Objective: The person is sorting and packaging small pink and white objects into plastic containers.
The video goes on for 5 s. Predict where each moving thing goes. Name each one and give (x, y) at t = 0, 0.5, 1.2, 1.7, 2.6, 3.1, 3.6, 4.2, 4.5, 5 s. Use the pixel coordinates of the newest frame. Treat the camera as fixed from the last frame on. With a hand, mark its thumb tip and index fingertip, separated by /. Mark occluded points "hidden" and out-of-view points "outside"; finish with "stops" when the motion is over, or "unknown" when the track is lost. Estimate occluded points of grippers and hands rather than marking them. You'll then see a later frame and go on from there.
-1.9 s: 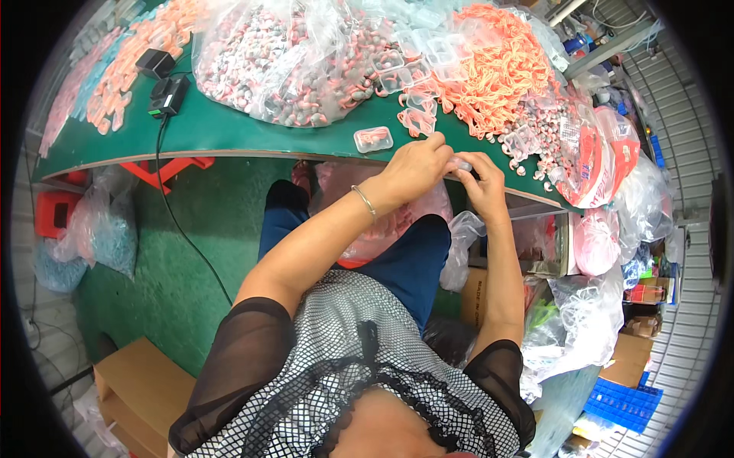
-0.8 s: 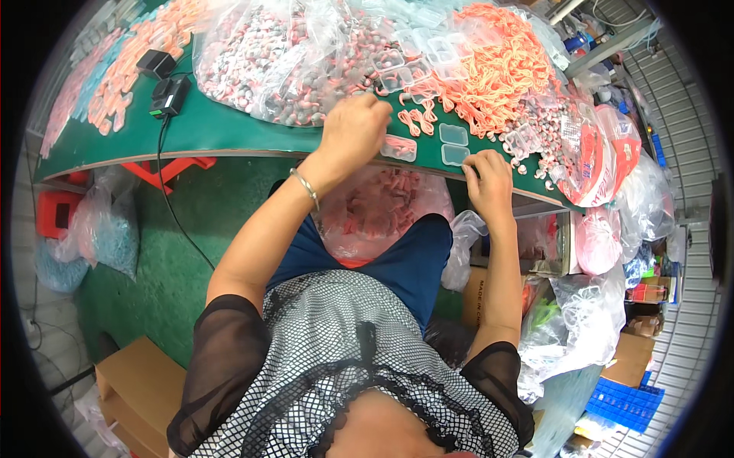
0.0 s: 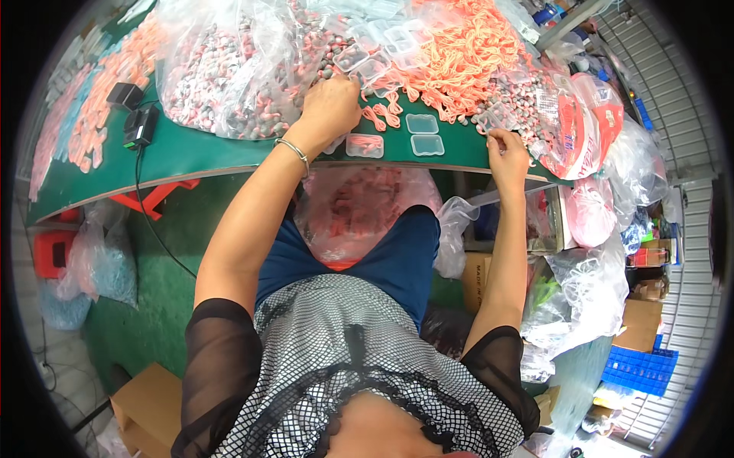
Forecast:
coiled orange cord: (395, 103) (395, 103) (395, 103) (395, 103) (395, 103) (400, 102) (432, 136) (430, 138) (433, 143) hidden
left hand: (352, 97)/(348, 96) (348, 103)/(349, 101) (427, 144)/(416, 138) (427, 146)/(419, 141) (421, 157)/(417, 146) (422, 157)/(419, 147) (420, 153)/(421, 126) (419, 158)/(417, 140) (421, 155)/(423, 122) (426, 147)/(419, 139)
right hand: (490, 137)/(491, 132) (483, 128)/(482, 124) (466, 141)/(466, 136) (455, 135)/(453, 124) (437, 129)/(433, 124) (404, 105)/(411, 107) (440, 133)/(443, 129) (441, 122)/(439, 113) (442, 129)/(442, 115) (436, 149)/(440, 134)

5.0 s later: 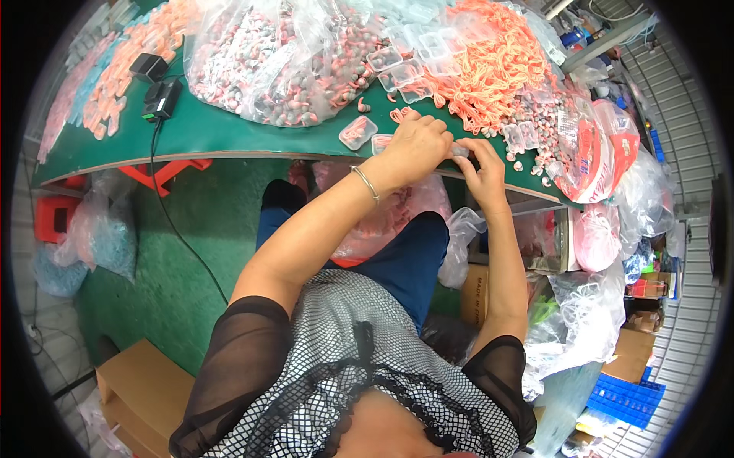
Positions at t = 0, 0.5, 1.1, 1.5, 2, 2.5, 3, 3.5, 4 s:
small clear plastic case: (458, 150) (438, 150) (434, 154) (434, 154) (434, 154) (434, 154) (434, 154) hidden hidden
small clear plastic case: hidden (411, 85) (411, 85) (446, 123) (459, 143) (460, 147) (462, 149) (465, 144) (469, 151)
left hand: (446, 154)/(441, 146) (425, 137)/(424, 125) (384, 93)/(390, 91) (410, 100)/(419, 92) (384, 91)/(388, 86) (379, 93)/(376, 92) (444, 133)/(445, 124) (460, 161)/(457, 155) (455, 171)/(455, 152)
right hand: (456, 158)/(462, 143) (443, 162)/(447, 146) (456, 117)/(455, 101) (467, 137)/(467, 124) (459, 162)/(465, 152) (464, 171)/(466, 163) (508, 155)/(508, 150) (473, 160)/(471, 155) (467, 126)/(464, 121)

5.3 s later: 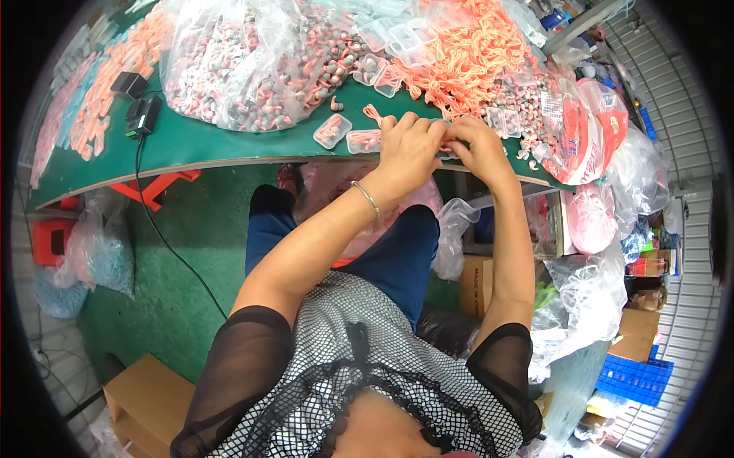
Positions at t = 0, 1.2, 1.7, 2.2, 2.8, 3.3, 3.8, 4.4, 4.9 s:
small clear plastic case: (503, 123) (503, 123) (503, 123) (500, 123) (473, 141) (464, 142) (464, 142) hidden hidden
left hand: (433, 159)/(440, 132) (435, 158)/(445, 125) (441, 152)/(439, 141) (434, 155)/(435, 148) (387, 120)/(395, 111) (329, 105)/(331, 101) (371, 105)/(378, 97) (464, 151)/(467, 147) (467, 162)/(477, 149)
right hand: (450, 143)/(448, 137) (453, 136)/(455, 122) (454, 155)/(456, 137) (486, 129)/(494, 123) (482, 162)/(483, 157) (504, 155)/(502, 149) (504, 153)/(506, 147) (475, 152)/(478, 148) (440, 110)/(437, 103)

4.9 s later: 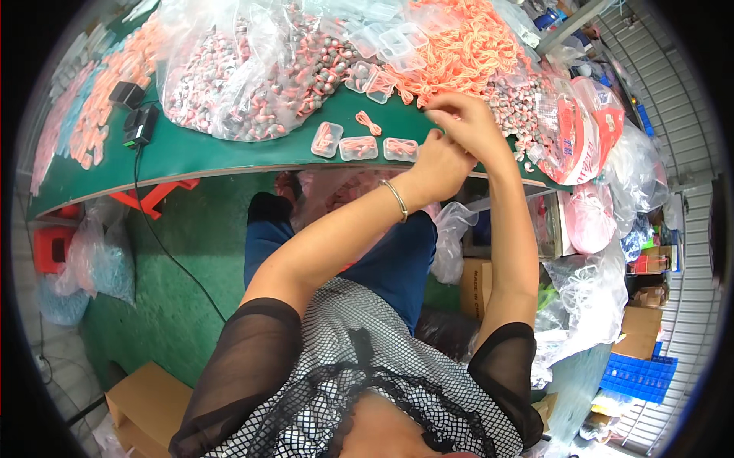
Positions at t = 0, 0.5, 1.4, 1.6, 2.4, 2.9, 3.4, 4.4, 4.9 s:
small clear plastic case: (433, 155) (433, 155) (433, 155) (433, 155) (433, 155) (433, 155) (392, 151) hidden hidden
small clear plastic case: hidden (465, 147) (469, 148) (468, 149) (470, 151) (397, 128) (380, 135) hidden hidden
coiled orange cord: (368, 123) (434, 101) (471, 153) (471, 152) hidden hidden hidden hidden hidden
left hand: (462, 165)/(471, 152) (450, 167)/(460, 146) (455, 161)/(456, 153) (454, 162)/(457, 154) (457, 155)/(455, 147) (391, 143)/(387, 126) (372, 159)/(366, 128) (358, 224)/(356, 216) (336, 224)/(339, 219)
right hand: (432, 115)/(430, 107) (438, 101)/(438, 98) (478, 140)/(475, 133) (476, 137)/(473, 128) (471, 161)/(474, 145) (431, 165)/(442, 123) (402, 165)/(404, 140) (373, 223)/(378, 226) (376, 214)/(374, 212)

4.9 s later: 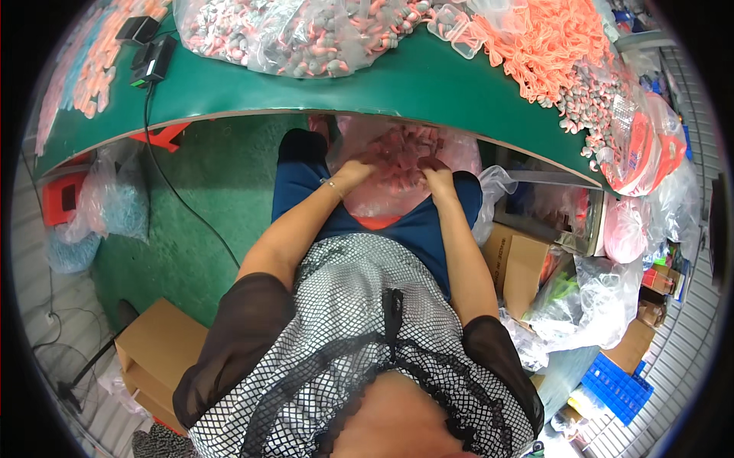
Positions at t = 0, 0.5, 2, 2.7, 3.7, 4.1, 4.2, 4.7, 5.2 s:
small clear plastic case: (458, 30) (458, 30) (458, 30) (458, 30) (465, 76) (462, 76) (461, 75) (461, 85) (462, 82)
coiled orange cord: hidden hidden hidden hidden hidden hidden (463, 35) (461, 34) (460, 89)
left hand: (376, 169)/(379, 164) outside (425, 25)/(425, 20) (427, 44)/(431, 43) (459, 90)/(456, 73) (454, 103)/(453, 78) (453, 103)/(452, 78) (450, 108)/(452, 81) (451, 109)/(451, 78)
right hand: (421, 165)/(418, 161) (487, 64)/(484, 52) (507, 99)/(507, 92) (539, 104)/(544, 101) (473, 94)/(473, 89) (476, 92)/(475, 87) (472, 92)/(472, 87) (470, 40)/(472, 34) (471, 95)/(473, 86)

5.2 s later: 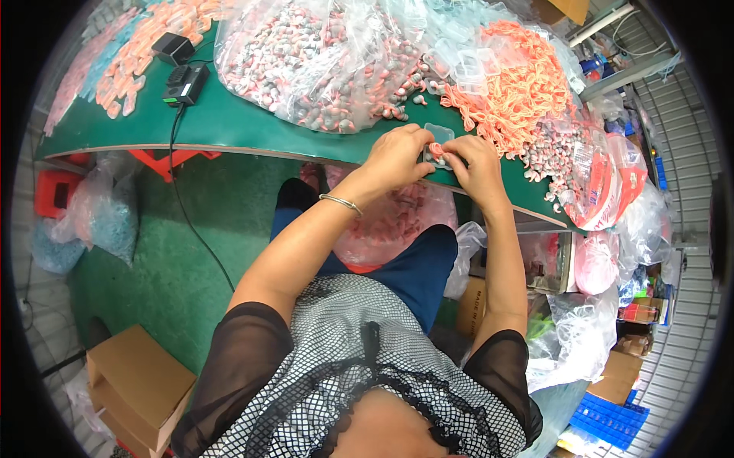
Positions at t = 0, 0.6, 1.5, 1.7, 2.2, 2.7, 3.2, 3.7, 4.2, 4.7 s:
small clear plastic case: (438, 145) (442, 150) (403, 142) (406, 145) (416, 154) (413, 156) (417, 159) (414, 158) (409, 161) (408, 161)
small clear plastic case: hidden hidden hidden hidden (450, 137) (451, 138) (451, 138) (451, 138) (451, 138) (451, 155)
coiled orange cord: (437, 151) (441, 152) hidden hidden (417, 154) (411, 152) hidden hidden hidden hidden
left hand: (429, 168)/(430, 142) (430, 166)/(434, 135) (399, 153)/(396, 140) (397, 153)/(398, 138) (404, 139)/(404, 132) (405, 167)/(411, 140) (403, 172)/(408, 148) (402, 165)/(403, 150) (394, 173)/(402, 150) (403, 161)/(405, 145)
right hand: (445, 156)/(447, 148) (454, 144)/(458, 133) (450, 115)/(454, 100) (475, 101)/(479, 91) (457, 160)/(457, 151) (423, 175)/(428, 162) (422, 173)/(431, 148) (416, 167)/(420, 153) (414, 173)/(421, 149) (458, 157)/(461, 142)

